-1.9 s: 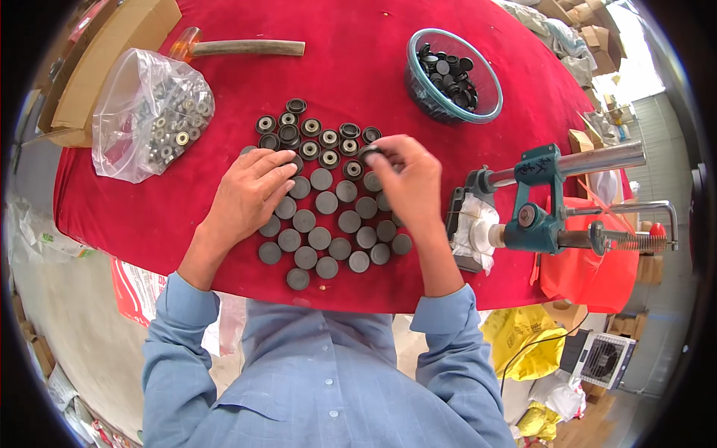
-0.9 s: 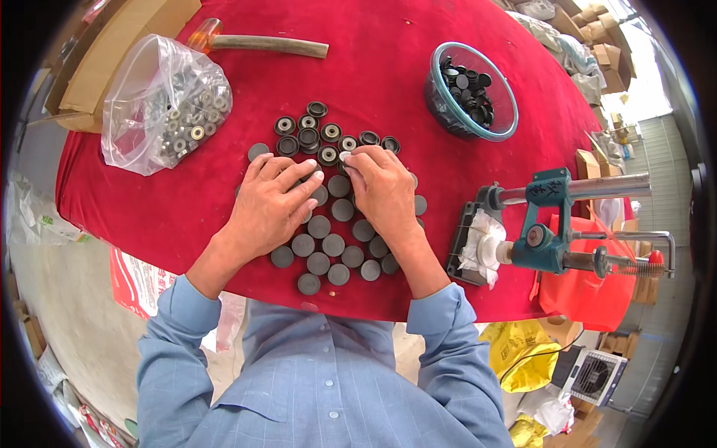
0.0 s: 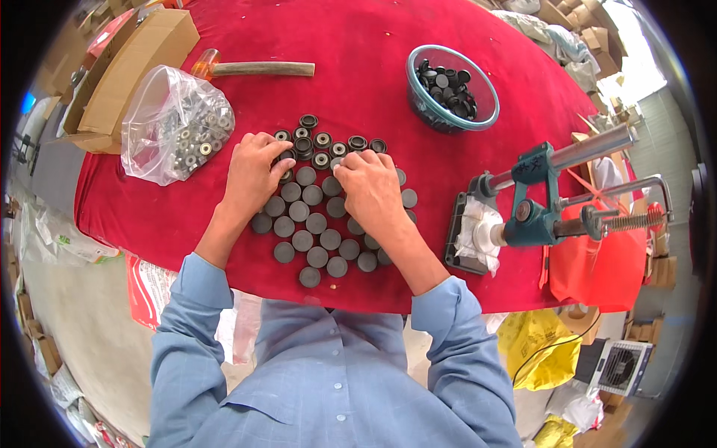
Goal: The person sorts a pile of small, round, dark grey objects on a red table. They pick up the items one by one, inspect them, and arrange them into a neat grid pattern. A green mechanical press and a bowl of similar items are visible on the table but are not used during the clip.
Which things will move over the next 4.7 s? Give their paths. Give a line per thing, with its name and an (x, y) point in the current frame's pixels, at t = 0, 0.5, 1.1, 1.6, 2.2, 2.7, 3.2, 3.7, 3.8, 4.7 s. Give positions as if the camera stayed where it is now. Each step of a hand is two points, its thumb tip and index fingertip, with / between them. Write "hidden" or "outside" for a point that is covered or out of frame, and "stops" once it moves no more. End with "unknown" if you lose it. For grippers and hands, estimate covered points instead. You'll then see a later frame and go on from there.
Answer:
dark grey round cap: (357, 143) (357, 143) (373, 144) (368, 168) (361, 178) stops
dark grey round cap: (378, 147) (378, 147) (378, 147) (378, 147) (378, 147) (378, 147) (384, 154) (374, 167) stops
dark grey round cap: (285, 156) (277, 161) (282, 174) (281, 173) (282, 176) (282, 176) (282, 176) (282, 176) (282, 176) hidden
left hand: (289, 163)/(287, 146) (276, 171)/(280, 153) (279, 185)/(287, 173) (276, 188)/(282, 174) (278, 196)/(282, 177) (277, 199)/(280, 181) (277, 200)/(281, 181) (277, 199)/(281, 181) (277, 199)/(281, 181) (299, 160)/(306, 135)
right hand: (345, 186)/(340, 171) (362, 140)/(363, 129) (369, 146)/(376, 134) (369, 175)/(371, 165) (370, 198)/(365, 186) (387, 159)/(389, 146) (383, 159)/(384, 148) (380, 177)/(378, 167) (386, 180)/(379, 168) (382, 176)/(379, 162)

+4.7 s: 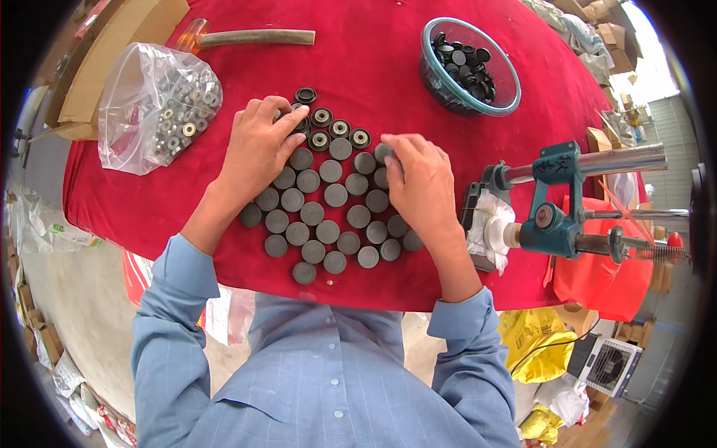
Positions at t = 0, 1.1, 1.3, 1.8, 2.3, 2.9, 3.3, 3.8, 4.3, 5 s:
dark grey round cap: (299, 123) (272, 134) (278, 134) (278, 136) stops
dark grey round cap: (306, 96) (325, 114) (332, 125) (320, 138) stops
left hand: (295, 137)/(304, 109) (273, 135)/(278, 118) (276, 151)/(280, 133) (276, 157)/(282, 133) (273, 166)/(279, 140) (272, 174)/(280, 147) (277, 173)/(281, 147) (274, 173)/(284, 146) (271, 174)/(279, 144) (253, 127)/(255, 109)
right hand: (390, 159)/(386, 142) (327, 119)/(331, 106) (331, 131)/(330, 120) (331, 154)/(324, 142) (348, 132)/(345, 119) (434, 73)/(444, 62) (443, 72)/(442, 65) (472, 49)/(469, 40) (338, 50)/(326, 46) (373, 103)/(372, 84)

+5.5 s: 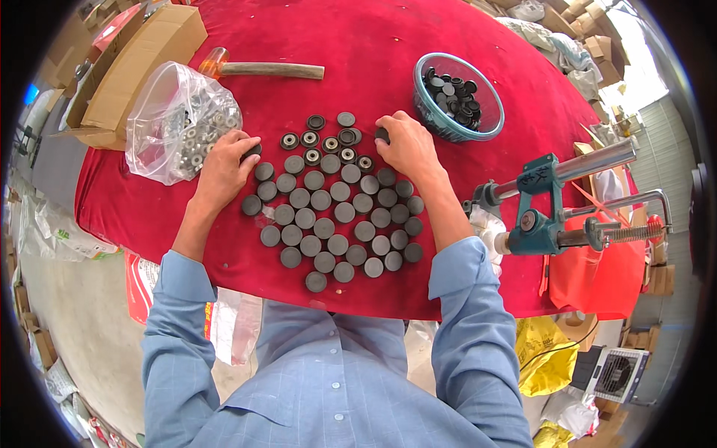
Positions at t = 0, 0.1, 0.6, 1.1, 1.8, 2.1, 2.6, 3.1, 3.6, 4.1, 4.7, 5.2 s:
dark grey round cap: (252, 150) (255, 146) (266, 139) (273, 138) (289, 139) (291, 139) (292, 138) hidden hidden hidden hidden (290, 140)
dark grey round cap: (382, 134) (384, 136) (362, 158) (364, 160) (364, 162) (363, 163) hidden hidden hidden hidden hidden hidden
dark grey round cap: (347, 137) (347, 137) (347, 137) (347, 137) (347, 137) (347, 137) (351, 135) (345, 149) (346, 151) (346, 155) stops
dark grey round cap: (316, 122) (316, 122) (316, 122) (316, 122) (316, 122) (316, 122) (316, 122) (316, 122) (316, 122) (324, 127) (308, 139) (313, 155)
left hand: (254, 157)/(258, 139) (258, 154)/(259, 137) (269, 144)/(269, 136) (274, 144)/(274, 133) (288, 147)/(290, 134) (286, 149)/(294, 135) (274, 160)/(292, 138) (300, 138)/(301, 119) (311, 128)/(312, 119) (323, 132)/(322, 119) (298, 150)/(306, 135) (309, 174)/(316, 157)
right hand: (378, 140)/(381, 126) (379, 141)/(384, 129) (372, 169)/(363, 153) (381, 182)/(363, 153) (379, 177)/(368, 155) (361, 140)/(359, 124) (350, 140)/(352, 130) (356, 157)/(349, 149) (361, 167)/(350, 156) (360, 172)/(347, 154) (356, 188)/(346, 161) (360, 143)/(356, 126)

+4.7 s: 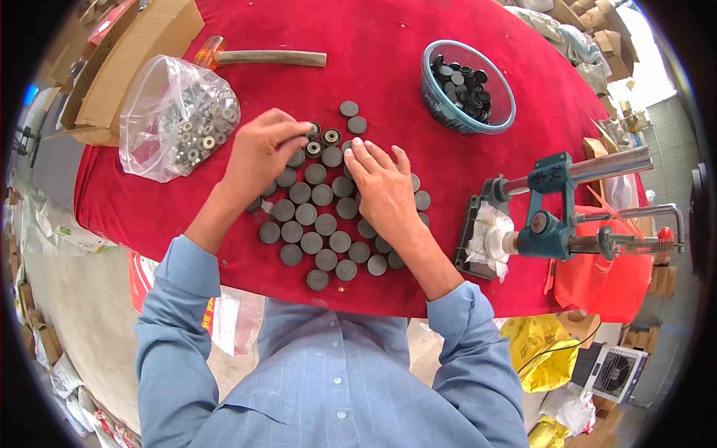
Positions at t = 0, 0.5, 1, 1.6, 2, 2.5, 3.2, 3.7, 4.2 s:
dark grey round cap: (310, 131) (315, 147) (318, 142) (319, 144) (320, 144) hidden hidden hidden hidden
dark grey round cap: (356, 124) (357, 125) (341, 128) (333, 135) (333, 135) (338, 135) hidden hidden hidden
dark grey round cap: (348, 109) (348, 109) (348, 109) (348, 109) (348, 109) (356, 107) (314, 128) stops
left hand: (301, 141)/(308, 125) (312, 165)/(319, 148) (311, 167)/(319, 147) (310, 166)/(317, 147) (310, 168)/(318, 146) (317, 170)/(321, 147) (315, 177)/(319, 153) stops
right hand: (361, 180)/(351, 152) (365, 133)/(362, 116) (344, 133)/(341, 122) (342, 141)/(334, 133) (345, 158)/(339, 131) (356, 112)/(348, 98) (319, 121)/(315, 112) (321, 129)/(315, 120) (327, 143)/(316, 130)

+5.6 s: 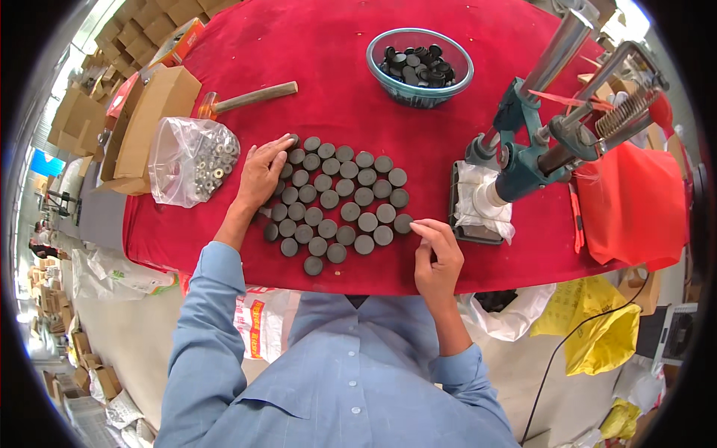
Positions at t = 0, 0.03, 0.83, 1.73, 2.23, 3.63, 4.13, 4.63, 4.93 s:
left hand: (284, 156)/(292, 141) (283, 156)/(291, 141) (305, 265)/(256, 209) (324, 248)/(292, 192) (346, 219)/(338, 185) (325, 259)/(320, 231) (350, 281)/(349, 254) (366, 278)/(369, 249) (379, 266)/(379, 231)
right hand: (421, 244)/(412, 226) (421, 244)/(412, 226) (375, 265)/(420, 197) (366, 238)/(402, 174) (390, 241)/(406, 206) (401, 221)/(391, 190) (406, 221)/(394, 191) (406, 230)/(392, 210) (410, 229)/(398, 204)

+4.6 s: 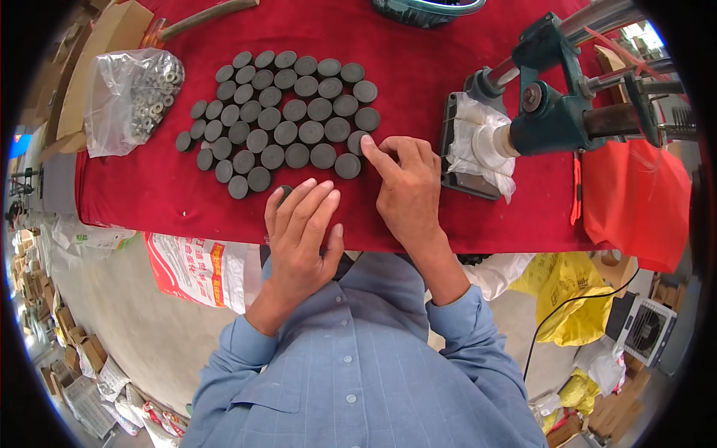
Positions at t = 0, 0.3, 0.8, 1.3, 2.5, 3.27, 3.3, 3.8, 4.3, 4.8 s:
left hand: (330, 226)/(334, 192) (347, 211)/(348, 168) (347, 215)/(351, 172) (273, 215)/(262, 178) (296, 195)/(291, 154) (281, 173)/(267, 137) (280, 172)/(265, 136) (276, 166)/(266, 132) (214, 133)/(199, 109) (213, 130)/(205, 109)
right hand: (383, 169)/(367, 142) (388, 168)/(376, 135) (393, 167)/(381, 135) stops

